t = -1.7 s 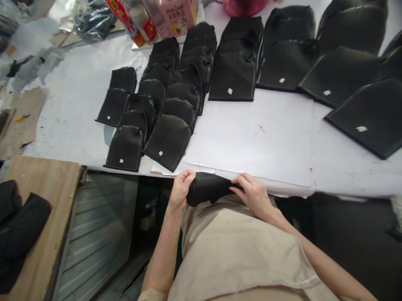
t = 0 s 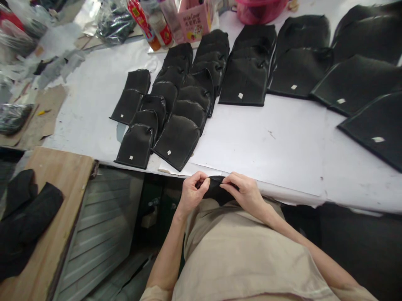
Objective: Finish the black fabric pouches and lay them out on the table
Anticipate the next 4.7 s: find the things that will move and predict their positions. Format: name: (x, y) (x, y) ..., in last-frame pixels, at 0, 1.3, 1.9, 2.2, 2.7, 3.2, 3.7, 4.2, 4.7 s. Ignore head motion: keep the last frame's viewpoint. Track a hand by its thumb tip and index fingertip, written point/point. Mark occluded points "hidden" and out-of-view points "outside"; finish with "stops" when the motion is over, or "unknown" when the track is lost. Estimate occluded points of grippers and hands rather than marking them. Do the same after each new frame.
black fabric pouch: (215, 190) (213, 190) (213, 189) (221, 187) (228, 179) (231, 182) (233, 182) (240, 181) (238, 185)
left hand: (209, 180)/(208, 186) (209, 177)/(207, 182) (192, 171)/(187, 180) (195, 174)/(186, 184) (210, 185)/(200, 184) (214, 188)/(208, 183) (226, 182)/(222, 163) (227, 177)/(210, 183) (220, 177)/(206, 187)
right hand: (222, 184)/(224, 188) (219, 180)/(224, 179) (239, 171)/(244, 180) (245, 160)/(247, 170) (249, 152)/(258, 166) (258, 147)/(263, 163) (246, 154)/(254, 169) (260, 150)/(265, 164) (255, 149)/(262, 164)

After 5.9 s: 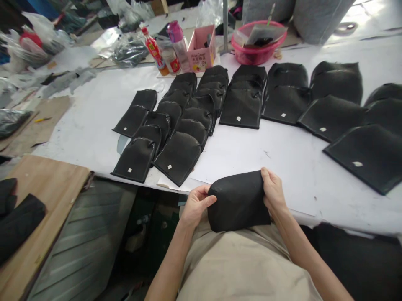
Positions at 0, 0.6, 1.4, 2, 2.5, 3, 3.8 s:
black fabric pouch: (239, 201) (226, 211) (209, 214) (200, 211) (201, 217) (205, 207) (189, 203)
left hand: (218, 198)/(215, 197) (222, 200)/(217, 202) (212, 218)/(192, 217) (197, 215)/(176, 224) (208, 236)/(194, 251) (199, 222)/(197, 212) (168, 220)/(170, 236)
right hand: (262, 168)/(263, 181) (209, 179)/(206, 177) (224, 162)/(222, 163) (222, 183)/(218, 177) (226, 215)/(231, 206) (236, 175)/(237, 178) (221, 167)/(220, 168)

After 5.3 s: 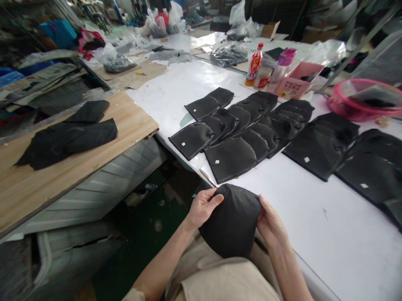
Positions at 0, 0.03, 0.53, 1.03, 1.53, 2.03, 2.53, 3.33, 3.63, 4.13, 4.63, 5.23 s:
black fabric pouch: (231, 220) (231, 220) (234, 228) (167, 173) (110, 126) (110, 126) hidden hidden hidden hidden hidden hidden
left hand: (224, 197)/(225, 203) (224, 197)/(225, 204) (242, 211)/(234, 218) unknown
right hand: (259, 197)/(257, 198) (259, 197)/(257, 198) (256, 193)/(254, 191) (239, 207)/(236, 197) (236, 217)/(228, 201) (236, 225)/(230, 222) (235, 229)/(230, 215) outside outside outside outside unknown

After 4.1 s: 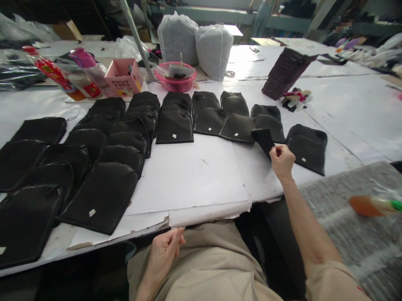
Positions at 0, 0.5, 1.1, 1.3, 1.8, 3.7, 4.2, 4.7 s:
black fabric pouch: (264, 140) (265, 148) (301, 147) (355, 152) (235, 169) (196, 192) (196, 192) (195, 183)
black fabric pouch: (237, 128) (237, 128) (239, 136) (239, 136) (238, 137) (258, 155) (259, 167) (251, 171)
black fabric pouch: (269, 125) (269, 125) (269, 125) (269, 125) (269, 125) hidden hidden (293, 162)
left hand: (182, 230)/(184, 242) (215, 177)/(224, 166) (240, 159)/(241, 153) (240, 160)/(241, 153) (200, 148)/(205, 144) (266, 152)/(262, 150) (250, 158)/(239, 148) (192, 202)/(199, 190)
right hand: (273, 149)/(273, 150) (262, 161)/(261, 161) (327, 150)/(322, 154) (395, 152)/(381, 152) (232, 187)/(228, 189) unknown

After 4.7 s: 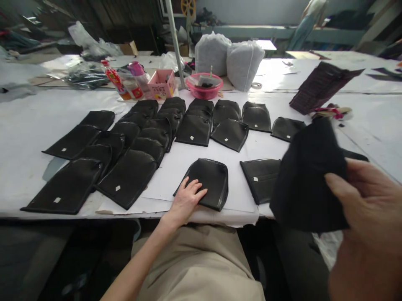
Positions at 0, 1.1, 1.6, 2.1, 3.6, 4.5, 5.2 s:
black fabric pouch: (204, 183) (199, 171) stops
black fabric pouch: (311, 180) (169, 243) (158, 230) (173, 222) (168, 230) stops
right hand: (322, 176)/(327, 162) (159, 241)/(156, 227) (181, 216)/(180, 206) (182, 206)/(187, 192) (187, 201)/(189, 201) (188, 202)/(195, 204) (188, 201)/(197, 205)

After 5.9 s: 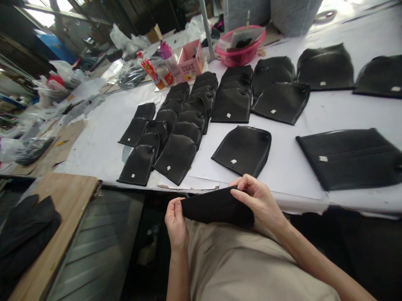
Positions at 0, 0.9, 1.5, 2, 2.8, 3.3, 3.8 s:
black fabric pouch: (217, 207) (219, 215) (217, 212) (218, 215) (226, 216) stops
left hand: (179, 201)/(183, 200) (205, 207)/(200, 218) (207, 195)/(208, 209) (213, 194)/(212, 204) (220, 198)/(221, 204) stops
right hand: (233, 190)/(242, 193) (226, 204)/(235, 207) (215, 208)/(223, 205) (220, 207)/(218, 211) (221, 197)/(223, 189) (225, 199)/(224, 188) (226, 198)/(224, 189)

